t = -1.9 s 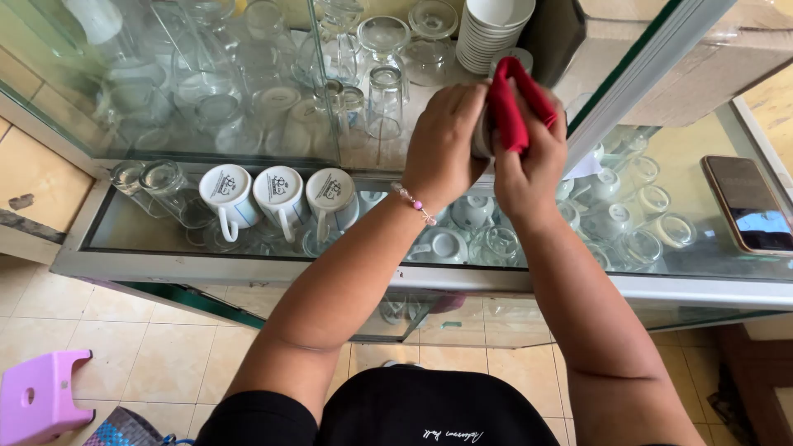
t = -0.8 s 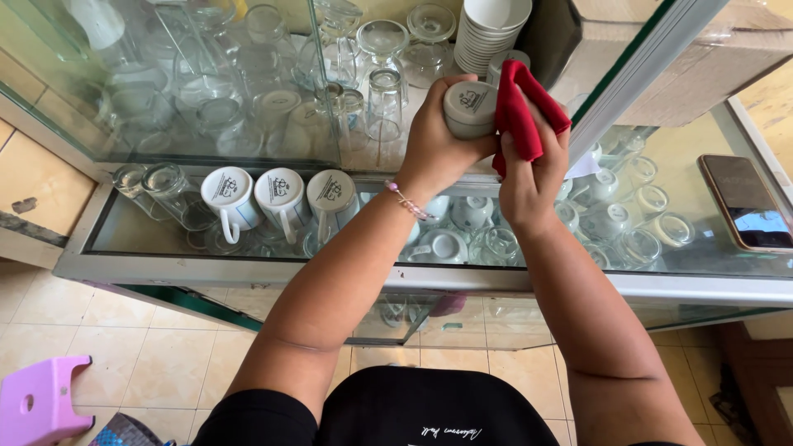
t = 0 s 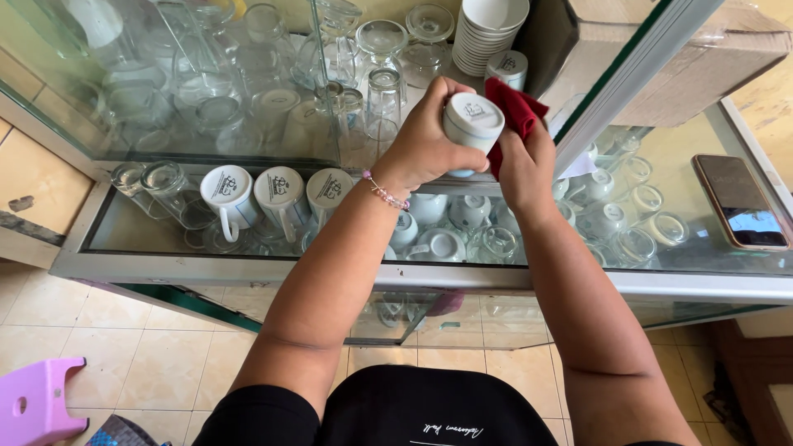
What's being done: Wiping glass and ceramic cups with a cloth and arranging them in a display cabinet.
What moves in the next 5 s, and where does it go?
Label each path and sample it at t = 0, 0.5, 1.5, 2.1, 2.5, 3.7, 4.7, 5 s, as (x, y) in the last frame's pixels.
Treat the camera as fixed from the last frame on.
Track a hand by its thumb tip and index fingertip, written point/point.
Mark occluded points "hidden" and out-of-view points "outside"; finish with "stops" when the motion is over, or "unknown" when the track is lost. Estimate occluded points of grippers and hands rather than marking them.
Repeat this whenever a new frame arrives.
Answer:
red cloth: (513, 111) (497, 149) (671, 219) (665, 211) (709, 205) (538, 73) (513, 94) (502, 93)
white ceramic mug: (471, 128) (455, 139) (615, 200) (619, 183) (615, 185) (611, 199) stops
white ceramic mug: (506, 72) (506, 72) (506, 72) (506, 72) (506, 72) (497, 82) (458, 103) (449, 114)
left hand: (483, 163)/(470, 100) (464, 149)/(463, 104) (605, 220)/(655, 175) (605, 188)/(659, 174) (597, 202)/(639, 168) (501, 106)/(493, 111) (472, 102)/(437, 70) (454, 91)/(444, 86)
right hand: (502, 128)/(496, 88) (481, 158)/(477, 158) (642, 227)/(654, 208) (633, 215)/(655, 206) (670, 200)/(705, 189) (514, 101)/(542, 57) (483, 106)/(500, 69) (472, 115)/(489, 78)

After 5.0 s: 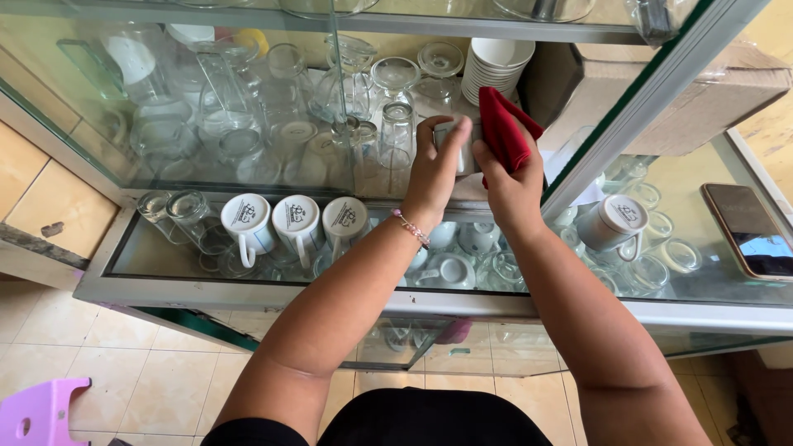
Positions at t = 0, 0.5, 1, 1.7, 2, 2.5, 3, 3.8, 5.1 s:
red cloth: (506, 128) (494, 136) (489, 139) (482, 142) (484, 145) (489, 144) (491, 144) (492, 142) (523, 141)
white ceramic mug: (456, 145) (450, 151) (450, 151) (446, 153) (449, 154) (451, 154) (452, 155) (452, 154) (483, 171)
left hand: (460, 125)/(452, 120) (449, 125)/(448, 123) (445, 127)/(444, 126) (440, 129)/(443, 125) (444, 129)/(444, 130) (449, 130)/(448, 130) (448, 129)/(448, 129) (446, 129)/(444, 126) (488, 152)/(475, 140)
right hand: (477, 147)/(493, 113) (466, 155)/(478, 130) (460, 168)/(472, 127) (452, 176)/(476, 130) (463, 161)/(479, 129) (473, 151)/(477, 125) (474, 149)/(480, 119) (471, 159)/(492, 135) (508, 147)/(513, 112)

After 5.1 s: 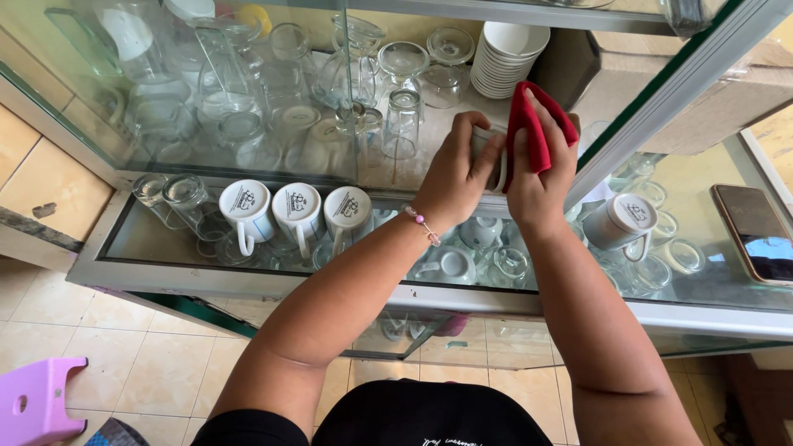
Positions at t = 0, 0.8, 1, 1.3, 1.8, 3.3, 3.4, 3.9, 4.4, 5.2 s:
red cloth: (535, 128) (506, 140) (509, 142) (538, 142) (543, 134) (485, 158) (486, 158) (486, 160) (523, 144) (529, 144)
white ceramic mug: (492, 157) (471, 145) (470, 147) (491, 160) (497, 168) (453, 137) (454, 138) (454, 138) (486, 162) (488, 168)
left hand: (498, 138)/(484, 125) (464, 116)/(459, 109) (463, 117)/(463, 109) (495, 136)/(490, 131) (499, 143)/(494, 139) (431, 110)/(440, 109) (436, 110)/(445, 112) (433, 112)/(441, 110) (483, 134)/(480, 131) (483, 142)/(489, 144)
right hand: (519, 133)/(527, 96) (492, 151)/(504, 107) (486, 152)/(504, 107) (511, 149)/(534, 107) (521, 138)/(536, 101) (471, 167)/(475, 128) (471, 166)/(475, 128) (471, 168)/(473, 130) (509, 148)/(519, 111) (516, 149)/(531, 113)

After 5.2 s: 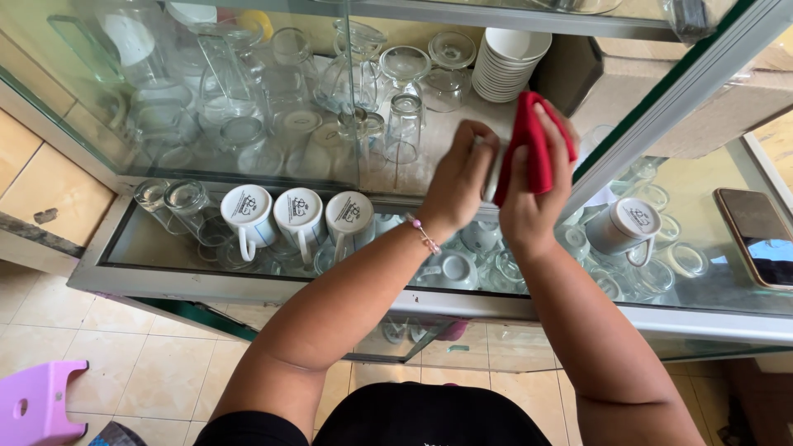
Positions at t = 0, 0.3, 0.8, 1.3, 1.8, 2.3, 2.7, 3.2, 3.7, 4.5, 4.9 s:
red cloth: (533, 142) (489, 150) (499, 149) (525, 140) (534, 143) (522, 156) (487, 166) (484, 167) (505, 156) (481, 164) (501, 151)
white ceramic mug: (491, 166) (456, 134) (462, 140) (483, 151) (492, 161) (482, 155) (459, 129) (460, 130) (474, 142) (456, 112) (470, 134)
left hand: (486, 140)/(492, 142) (430, 109)/(442, 109) (437, 111)/(446, 110) (469, 116)/(470, 113) (484, 131)/(484, 130) (465, 121)/(471, 122) (437, 107)/(443, 103) (439, 110)/(442, 104) (468, 122)/(460, 110) (440, 97)/(441, 93) (462, 111)/(456, 105)
right hand: (519, 147)/(534, 110) (477, 164)/(490, 121) (488, 163)/(502, 119) (513, 149)/(526, 109) (527, 144)/(532, 106) (516, 154)/(522, 120) (482, 170)/(489, 135) (478, 174)/(487, 137) (493, 166)/(508, 130) (473, 178)/(483, 138) (491, 164)/(501, 126)

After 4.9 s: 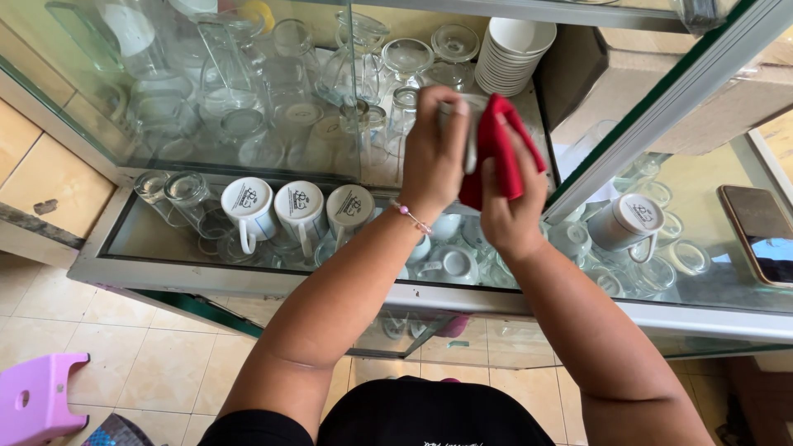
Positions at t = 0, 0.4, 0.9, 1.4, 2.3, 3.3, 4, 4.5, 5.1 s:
red cloth: (499, 147) (494, 155) (481, 153) (530, 141) (509, 149) (505, 154) (521, 136) (488, 148) (503, 137)
white ceramic mug: (468, 130) (464, 131) (458, 124) (488, 165) (474, 148) (467, 149) (478, 161) (455, 139) (464, 144)
left hand: (460, 107)/(455, 101) (447, 111)/(449, 108) (434, 104)/(436, 103) (497, 143)/(484, 139) (463, 116)/(463, 114) (473, 136)/(469, 128) (476, 134)/(480, 134) (442, 114)/(447, 116) (459, 120)/(462, 120)
right hand: (489, 161)/(499, 122) (488, 159)/(497, 123) (473, 169)/(482, 141) (517, 145)/(526, 119) (493, 160)/(501, 126) (492, 162)/(506, 128) (512, 137)/(519, 110) (470, 155)/(488, 127) (489, 142)/(499, 119)

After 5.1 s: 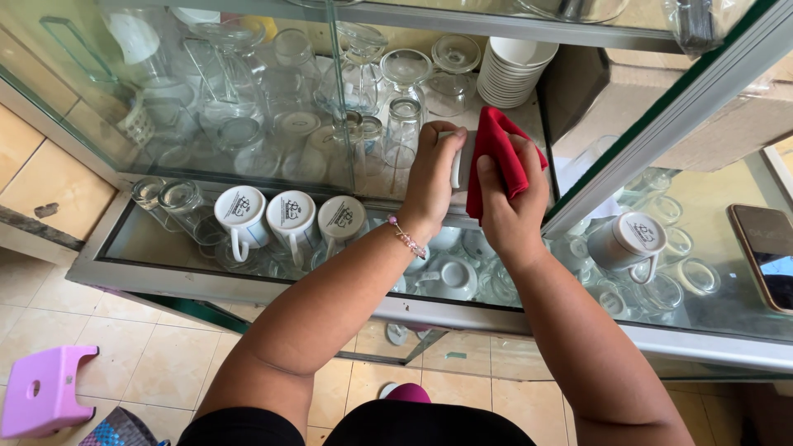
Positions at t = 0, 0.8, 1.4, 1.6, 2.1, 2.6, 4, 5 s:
red cloth: (499, 154) (500, 159) (491, 165) (512, 159) (492, 154) (533, 142) (533, 143) (485, 156)
white ceramic mug: (461, 159) (464, 164) (459, 158) (475, 172) (458, 159) (485, 184) (477, 182) (444, 143)
left hand: (455, 135)/(460, 134) (466, 144)/(464, 139) (441, 126)/(456, 132) (466, 136)/(474, 144) (442, 131)/(453, 135) (480, 149)/(483, 158) (472, 142)/(482, 154) (415, 117)/(432, 126)
right hand: (484, 159)/(495, 136) (481, 163)/(502, 136) (474, 171)/(486, 149) (493, 163)/(507, 140) (477, 165)/(488, 146) (522, 144)/(531, 128) (520, 142)/(530, 130) (470, 164)/(482, 132)

